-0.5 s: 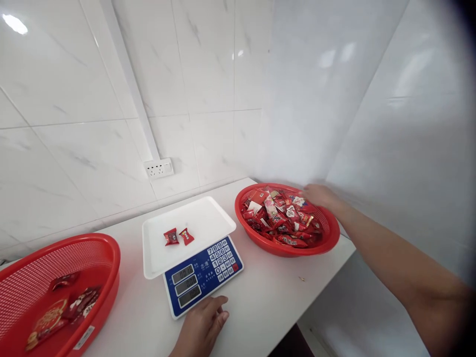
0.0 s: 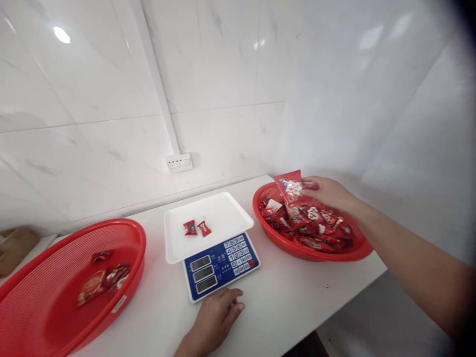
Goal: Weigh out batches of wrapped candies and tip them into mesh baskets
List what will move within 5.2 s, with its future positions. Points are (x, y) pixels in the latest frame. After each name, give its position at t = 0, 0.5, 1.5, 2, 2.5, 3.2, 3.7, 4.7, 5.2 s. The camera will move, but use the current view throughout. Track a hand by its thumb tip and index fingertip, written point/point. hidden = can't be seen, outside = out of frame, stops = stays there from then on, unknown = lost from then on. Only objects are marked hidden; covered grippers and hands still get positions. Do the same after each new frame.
large red snack packet: (291, 186) (219, 227) (219, 227) (219, 227) (219, 227) (222, 219) (225, 210) (214, 222) (214, 222)
red and brown wrapped candy: hidden (249, 209) (226, 300) (217, 280) (210, 262) hidden hidden (198, 234) (196, 240)
left hand: (240, 303)/(245, 296) (237, 298)/(240, 290) (231, 293)/(234, 295) unknown
right hand: (294, 194)/(291, 185) (239, 219)/(236, 196) unknown

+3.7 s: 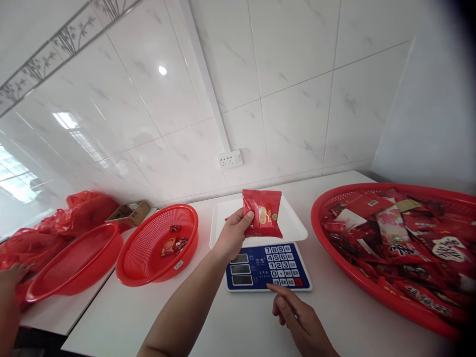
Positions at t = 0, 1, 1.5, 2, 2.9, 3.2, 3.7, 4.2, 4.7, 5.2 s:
large red snack packet: (262, 213) (258, 223) stops
oblong red and brown candy: hidden hidden hidden hidden (380, 232) (362, 214) (252, 228) (249, 230) (242, 237) (240, 236)
left hand: (254, 210)/(260, 211) (243, 237)/(240, 218) (291, 347)/(295, 347) (278, 333)/(283, 332) (276, 324)/(284, 330) (279, 329)/(285, 334) (275, 325)/(281, 326) (277, 331)/(282, 329) (275, 328)/(281, 326) (275, 327)/(281, 324)

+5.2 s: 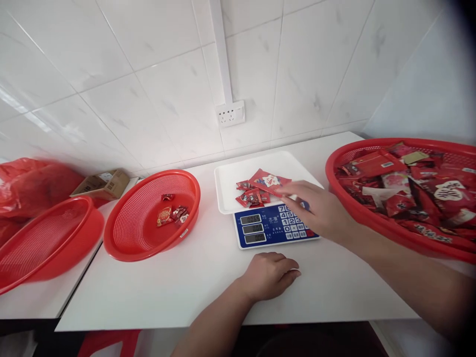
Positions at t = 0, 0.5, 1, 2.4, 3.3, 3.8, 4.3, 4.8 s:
small red candy: hidden hidden (246, 188) (300, 274) (290, 272) stops
red and brown wrapped candy: (244, 199) (244, 199) (244, 199) (244, 199) (243, 191) (239, 192) (235, 197) (229, 211)
left hand: (297, 274)/(298, 270) (297, 270)/(300, 269) (255, 200)/(256, 192) (297, 274)/(306, 275) (253, 202)/(255, 195) (239, 196)/(240, 192) (236, 199)/(234, 199) (225, 206)/(228, 206)
right hand: (284, 200)/(273, 195) (298, 255)/(301, 267) (298, 256)/(295, 264) (296, 276)/(297, 282) (295, 271)/(294, 278) (295, 271)/(292, 276) stops

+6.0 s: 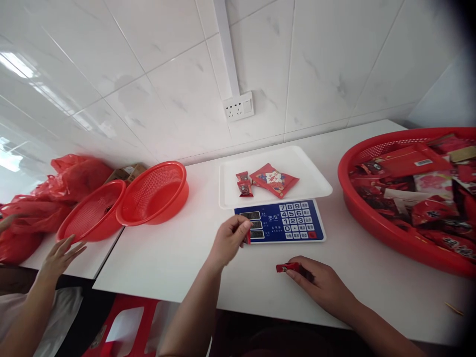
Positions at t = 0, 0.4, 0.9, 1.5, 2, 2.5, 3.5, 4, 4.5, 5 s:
small red and brown candy: (242, 177) (242, 177) (242, 177) (242, 177) (242, 177) (242, 177) (242, 177) (246, 180) (215, 175) (162, 211)
small red candy: (286, 267) (297, 254) (279, 205) (261, 195) stops
red and brown wrapped candy: (245, 188) (245, 188) (245, 188) (245, 188) (245, 188) (245, 188) (245, 188) (249, 188) (216, 180) hidden
oblong red and brown candy: (247, 236) (275, 268) (270, 275) (268, 271) (285, 276) (283, 284) (283, 280) stops
red mesh basket: (152, 193) (152, 193) (152, 193) (152, 193) (152, 193) (152, 193) (168, 195) (162, 198) stops
left hand: (249, 221)/(252, 228) (282, 274)/(279, 266) (276, 285)/(277, 273) (283, 287)/(272, 266) (264, 250)/(260, 238) (267, 182)/(257, 168) (207, 202)/(199, 196) (260, 195)/(250, 170) (221, 179)/(219, 173) (278, 181)/(263, 165)
right hand: (286, 269)/(285, 272) (297, 257)/(295, 259) (275, 208)/(271, 202) (273, 271)/(276, 269) (282, 266)/(288, 273) (282, 274)/(287, 280) (280, 269)/(286, 279) stops

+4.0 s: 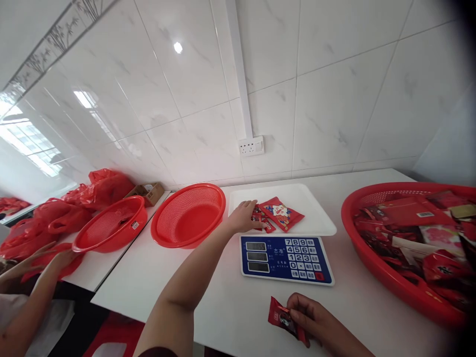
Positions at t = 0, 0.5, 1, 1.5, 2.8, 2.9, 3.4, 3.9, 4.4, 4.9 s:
large red snack packet: (281, 213) (281, 213) (284, 214) (274, 205) (198, 212) stops
small red and brown candy: (255, 209) (226, 202) (177, 228) stops
red and brown wrapped candy: (257, 217) (227, 206) hidden hidden (187, 226) stops
oblong red and brown candy: (286, 320) (285, 321) (286, 319) (284, 319) (287, 319) (288, 304) (260, 205) stops
left hand: (267, 226)/(259, 201) (232, 206)/(230, 200) (284, 214)/(271, 197) (271, 207)/(270, 199) (214, 208)/(214, 203) (213, 217)/(214, 213) (236, 245)/(236, 241) (239, 246)/(239, 244) (243, 250)/(243, 247) (245, 250)/(246, 248)
right hand: (286, 306)/(291, 319) (285, 307)/(292, 319) (287, 306)/(292, 317) (286, 308)/(290, 318) (285, 307)/(290, 319) (287, 289)/(290, 299) (338, 231)/(333, 208) (415, 219)/(392, 203) (396, 236)/(392, 232) (395, 243)/(384, 221)

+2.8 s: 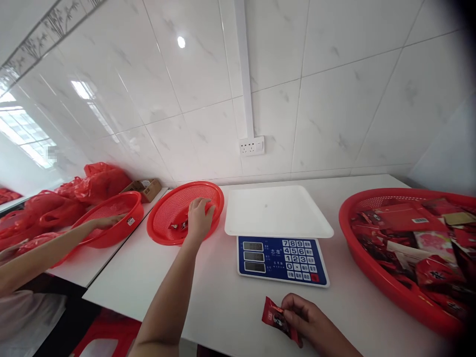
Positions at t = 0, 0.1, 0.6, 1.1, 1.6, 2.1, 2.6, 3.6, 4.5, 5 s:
oblong red and brown candy: (280, 319) (282, 304) (259, 205) stops
dark red wrapped candy: hidden hidden hidden hidden hidden hidden hidden hidden (300, 208) (266, 218)
red candy with white print: hidden hidden hidden hidden hidden hidden hidden hidden (311, 209) (281, 207)
left hand: (212, 206)/(213, 202) (211, 216)/(212, 212) (233, 244)/(233, 241) (236, 246)/(236, 243) (240, 250)/(240, 247) (242, 250)/(243, 247) (244, 252)/(245, 250) (245, 254)/(245, 251) (241, 251)/(244, 249) (240, 251)/(244, 249)
right hand: (280, 308)/(285, 320) (284, 290)/(286, 300) (336, 234)/(332, 211) (410, 224)/(388, 208) (390, 241)/(386, 237) (389, 248)/(379, 225) (379, 212)/(380, 209) unknown

